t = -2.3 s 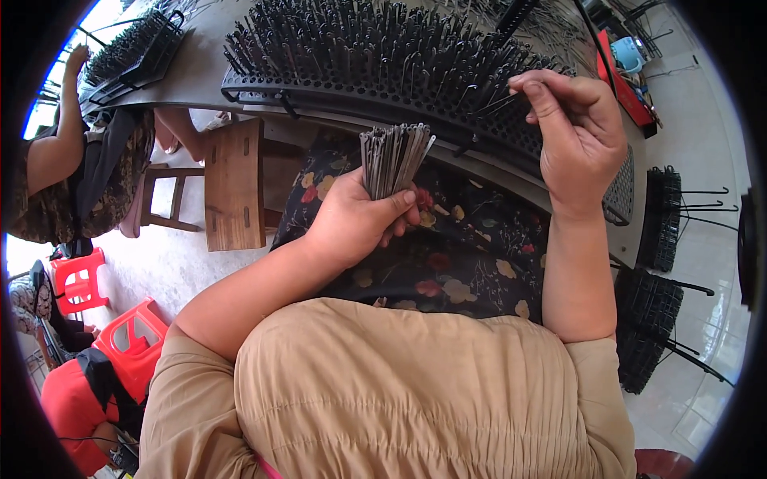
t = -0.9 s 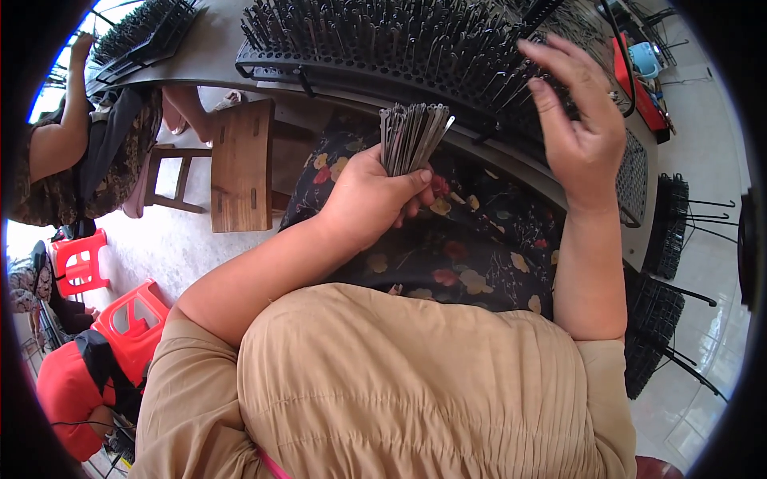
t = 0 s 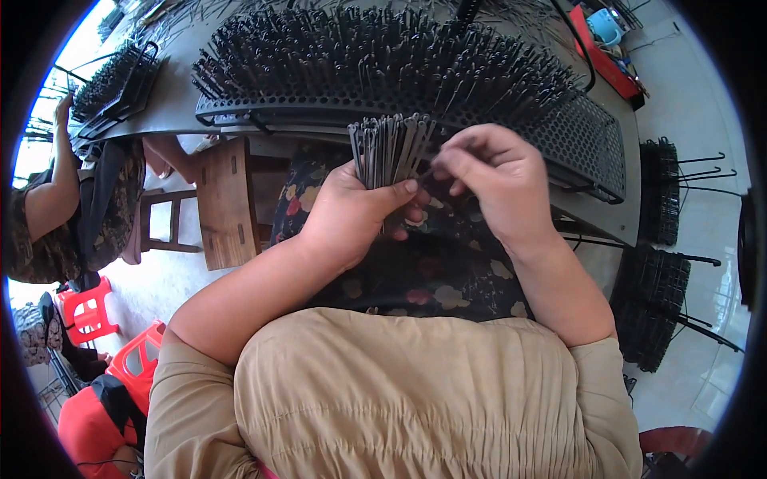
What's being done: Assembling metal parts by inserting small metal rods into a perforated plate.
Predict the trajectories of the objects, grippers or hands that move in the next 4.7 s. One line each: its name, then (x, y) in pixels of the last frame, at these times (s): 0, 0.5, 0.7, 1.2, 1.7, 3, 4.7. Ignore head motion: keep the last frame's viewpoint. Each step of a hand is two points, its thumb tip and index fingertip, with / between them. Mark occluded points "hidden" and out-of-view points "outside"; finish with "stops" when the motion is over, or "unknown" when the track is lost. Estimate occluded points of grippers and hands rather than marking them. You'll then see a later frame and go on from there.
bundle of thin metal rods: (388, 156) (394, 165) (394, 165) (393, 165) (387, 167) (394, 171) (411, 164)
thin metal rod: (424, 177) (487, 84) (487, 79) hidden hidden hidden hidden
left hand: (417, 182)/(416, 181) (413, 192)/(415, 186) (413, 193)/(416, 187) (412, 192)/(413, 189) (412, 192)/(413, 189) (417, 200)/(416, 199) (430, 192)/(433, 193)
right hand: (451, 150)/(451, 144) (495, 77)/(522, 53) (493, 73)/(513, 48) (489, 75)/(487, 67) (458, 131)/(459, 115) (556, 130)/(564, 131) (471, 160)/(467, 132)

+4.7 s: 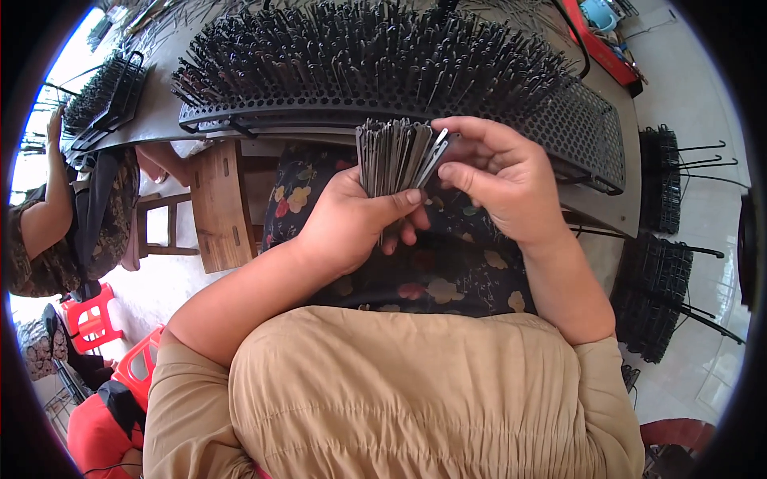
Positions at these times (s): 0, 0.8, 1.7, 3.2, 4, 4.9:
bundle of thin metal rods: (393, 162) (394, 165) (390, 169) (412, 170) stops
thin metal rod: (436, 162) (511, 87) hidden hidden hidden hidden
left hand: (414, 190)/(417, 190) (417, 193)/(417, 188) (415, 195)/(419, 190) (425, 202)/(431, 195) stops
right hand: (454, 154)/(448, 125) (531, 79)/(550, 62) (518, 126)/(524, 112) (547, 88)/(574, 76) (530, 107)/(530, 94) (507, 138)/(514, 121)

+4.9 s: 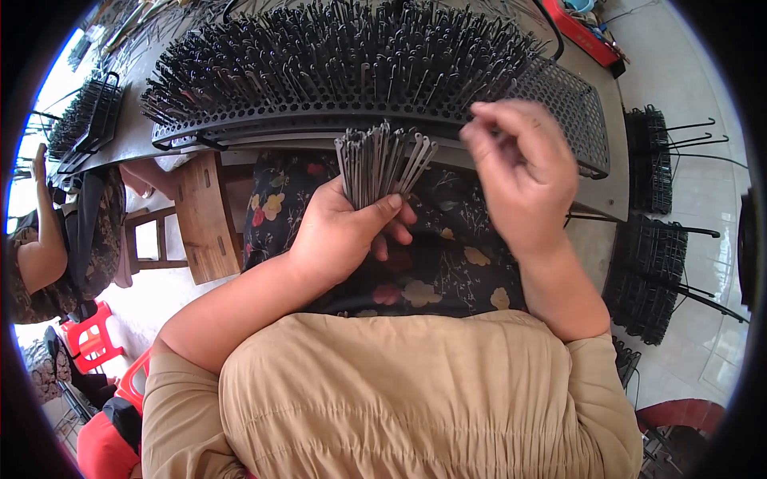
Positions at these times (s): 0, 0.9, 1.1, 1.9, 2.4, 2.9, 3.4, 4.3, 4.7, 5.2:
bundle of thin metal rods: (376, 169) (385, 171) (385, 174) (370, 108) (379, 111) (375, 125) (382, 131) (386, 132) (376, 132) (387, 132)
thin metal rod: hidden hidden hidden (416, 103) (424, 105) (449, 12) hidden hidden hidden hidden
thin metal rod: hidden hidden hidden hidden hidden (410, 119) (431, 124) (467, 16) hidden hidden
thin metal rod: hidden hidden hidden hidden hidden hidden hidden (427, 126) (423, 121) (455, 106)
left hand: (398, 200)/(401, 198) (401, 198)/(403, 196) (400, 200)/(400, 195) (398, 142)/(404, 141) (409, 141)/(413, 138) (398, 151)/(400, 155) (410, 161)/(413, 163) (405, 160)/(414, 156) (401, 160)/(407, 158) (410, 161)/(419, 165)
right hand: (475, 128)/(480, 109) (511, 110)/(507, 101) (608, 123)/(623, 118) (460, 112)/(468, 74) (425, 112)/(425, 102) (461, 10)/outside (446, 90)/(441, 70) (487, 17)/(496, 6) (454, 66)/(455, 54) (481, 69)/(481, 58)

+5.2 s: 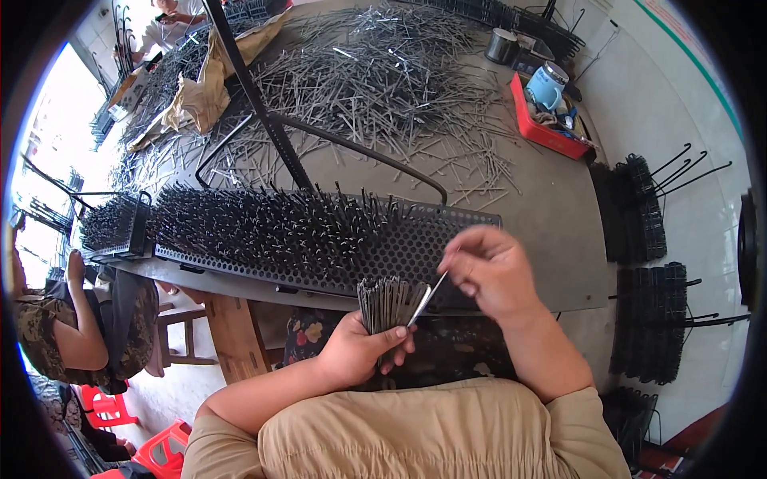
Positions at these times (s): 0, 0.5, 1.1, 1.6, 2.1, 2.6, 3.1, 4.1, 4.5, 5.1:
thin metal rod: hidden hidden hidden hidden (426, 293) (448, 215) hidden hidden hidden hidden
small bunch of metal rods: hidden hidden hidden hidden hidden hidden hidden hidden (428, 299) (495, 212)
right hand: (450, 258)/(450, 246) (446, 199)/(448, 195) (448, 255)/(449, 247) (455, 205)/(456, 202) (428, 299)/(427, 293) (465, 208)/(465, 199) (492, 206)/(507, 198) (444, 263)/(447, 241) (431, 292)/(431, 275) (525, 202)/(526, 195)

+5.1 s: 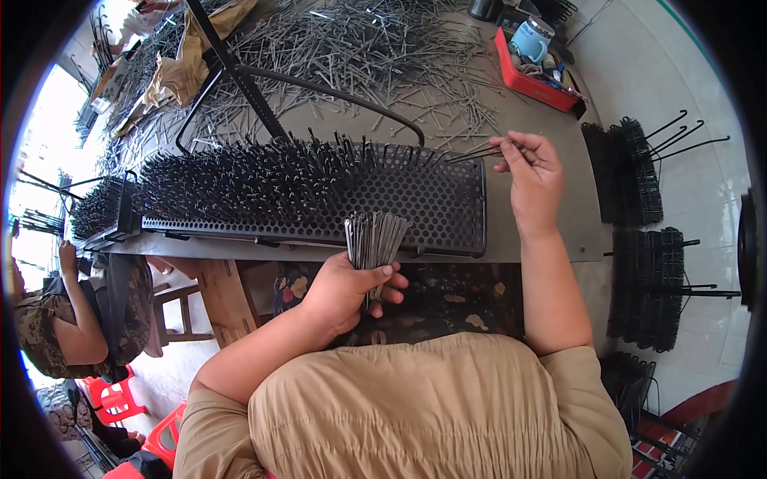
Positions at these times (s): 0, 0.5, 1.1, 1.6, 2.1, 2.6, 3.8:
small bunch of metal rods: (478, 153) (458, 155) hidden hidden hidden hidden hidden
small bunch of metal rods: hidden hidden hidden hidden (420, 239) (414, 247) (494, 158)
left hand: (389, 268)/(393, 266) (390, 269)/(395, 267) (389, 264)/(393, 267) (391, 268)/(395, 266) (407, 269)/(410, 265) (390, 267)/(396, 260) (387, 265)/(390, 266)
right hand: (509, 142)/(509, 135) (479, 145)/(473, 141) (453, 145)/(439, 128) (470, 157)/(468, 148) (411, 242)/(411, 223) (415, 228)/(411, 211) (527, 150)/(524, 140)

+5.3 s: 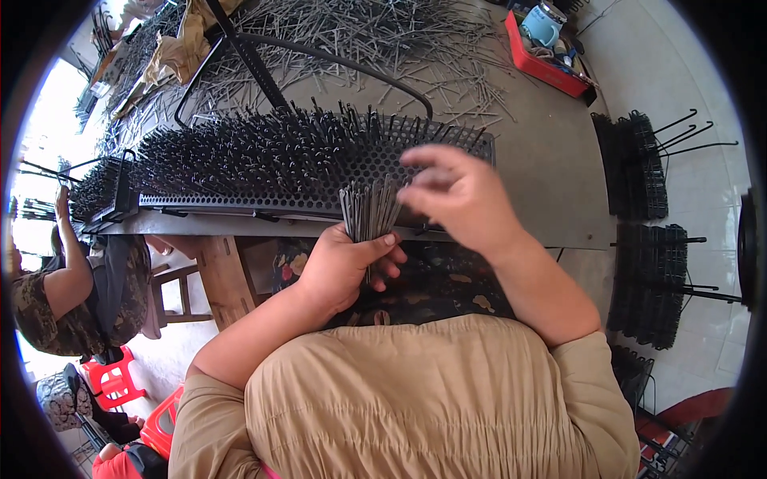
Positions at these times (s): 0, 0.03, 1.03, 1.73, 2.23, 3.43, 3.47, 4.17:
bundle of thin metal rods: (369, 213) (368, 213) (353, 216) (356, 219) (362, 219) (354, 212) stops
small bunch of metal rods: hidden hidden (408, 131) (394, 110) hidden hidden hidden hidden
small bunch of metal rods: hidden hidden hidden hidden hidden (456, 127) (454, 128) (424, 120)
left hand: (390, 237)/(393, 239) (391, 237)/(394, 238) (371, 237)/(380, 235) (373, 240)/(381, 236) (377, 242)/(382, 243) (375, 235)/(379, 233) stops
right hand: (430, 167)/(429, 150) (416, 183)/(413, 168) (435, 130)/(431, 122) (408, 107)/(398, 91) (413, 115)/(404, 98) (486, 122)/(486, 115) (485, 123)/(487, 117) (442, 111)/(434, 99)

